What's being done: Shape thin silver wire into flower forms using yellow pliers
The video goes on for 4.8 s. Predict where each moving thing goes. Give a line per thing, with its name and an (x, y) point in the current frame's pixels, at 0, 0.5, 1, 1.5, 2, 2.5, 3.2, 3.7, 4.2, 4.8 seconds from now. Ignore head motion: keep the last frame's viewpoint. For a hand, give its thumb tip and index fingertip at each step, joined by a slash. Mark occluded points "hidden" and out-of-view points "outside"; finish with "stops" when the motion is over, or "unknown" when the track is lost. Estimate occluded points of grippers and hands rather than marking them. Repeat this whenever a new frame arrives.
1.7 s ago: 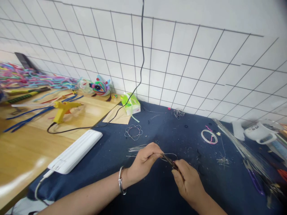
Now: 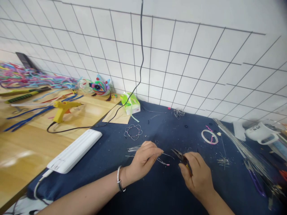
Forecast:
yellow-handled pliers: (184, 159) (176, 164) (174, 164) (173, 164) (171, 163) (173, 163) (176, 162) (177, 157) (177, 160) (179, 156)
silver wire ring with pink tie: (165, 159) (165, 164) (165, 166) (165, 166) (165, 166) (165, 167) (165, 165) (166, 164) (167, 165) (167, 173)
left hand: (158, 155)/(165, 153) (159, 155)/(165, 155) (160, 155)/(164, 157) (160, 155)/(163, 158) (160, 155)/(163, 159) (161, 155)/(163, 159) (160, 156)/(164, 157) (160, 158)/(165, 156) (161, 158)/(165, 159) (162, 162)/(168, 162)
right hand: (182, 164)/(183, 156) (175, 169)/(177, 159) (173, 170)/(175, 161) (174, 170)/(174, 161) (173, 169)/(171, 166) (174, 168)/(172, 167) (174, 168)/(175, 159) (176, 160)/(178, 154) (176, 166)/(175, 153) (174, 167)/(168, 165)

